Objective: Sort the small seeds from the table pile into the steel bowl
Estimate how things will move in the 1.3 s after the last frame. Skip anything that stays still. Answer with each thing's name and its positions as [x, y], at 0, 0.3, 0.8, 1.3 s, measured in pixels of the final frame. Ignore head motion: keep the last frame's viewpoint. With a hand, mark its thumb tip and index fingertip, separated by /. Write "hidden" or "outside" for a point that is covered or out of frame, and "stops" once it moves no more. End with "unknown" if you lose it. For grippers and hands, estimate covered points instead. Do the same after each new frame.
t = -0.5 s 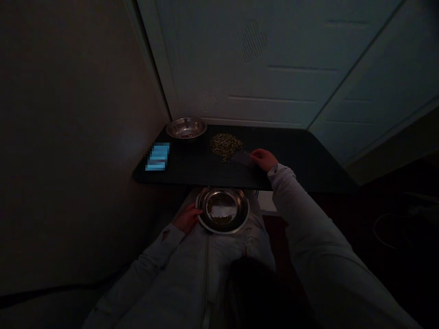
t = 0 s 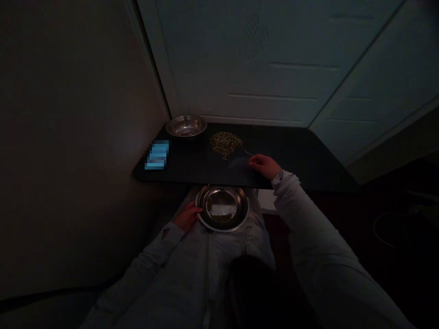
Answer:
translucent plastic scraper: [239, 164] [239, 161] [234, 165] [226, 174]
right hand: [250, 165]/[249, 163] [250, 162]/[249, 161] [243, 165]/[242, 164] [236, 172]/[235, 172]

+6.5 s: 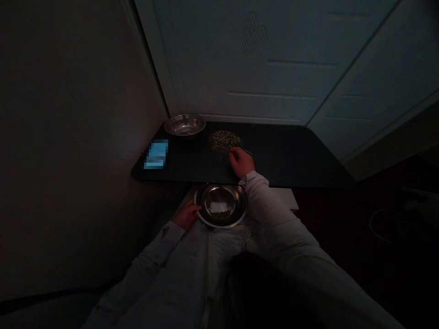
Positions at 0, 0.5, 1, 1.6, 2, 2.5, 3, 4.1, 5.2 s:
translucent plastic scraper: [222, 155] [221, 155] [222, 155] [221, 157] [218, 160] stops
right hand: [230, 154]/[228, 152] [230, 155]/[228, 153] [231, 154]/[229, 153] [230, 156]/[228, 155] [228, 158]/[226, 157] [226, 160]/[225, 159] [225, 160]/[224, 158] [225, 161]/[221, 156] [225, 162]/[220, 156]

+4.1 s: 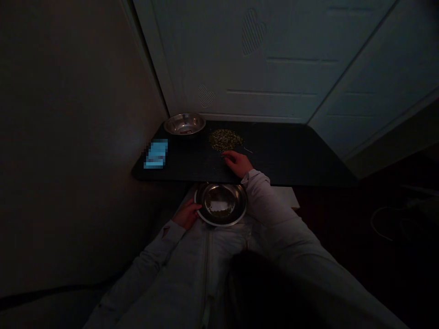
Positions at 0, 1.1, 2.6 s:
translucent plastic scraper: [215, 159] [215, 160] [212, 167]

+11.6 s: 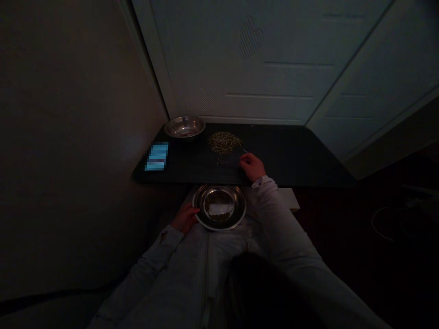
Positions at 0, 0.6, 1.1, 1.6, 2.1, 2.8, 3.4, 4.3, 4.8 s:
translucent plastic scraper: [230, 160] [231, 160] [231, 160] [230, 160] [230, 161] [228, 160] [227, 162] [222, 168] [220, 168]
right hand: [240, 163]/[239, 160] [241, 163]/[241, 161] [242, 163]/[241, 161] [241, 164]/[240, 162] [240, 164]/[240, 163] [239, 164]/[238, 162] [236, 165]/[236, 162] [231, 166]/[231, 164] [229, 166]/[228, 165]

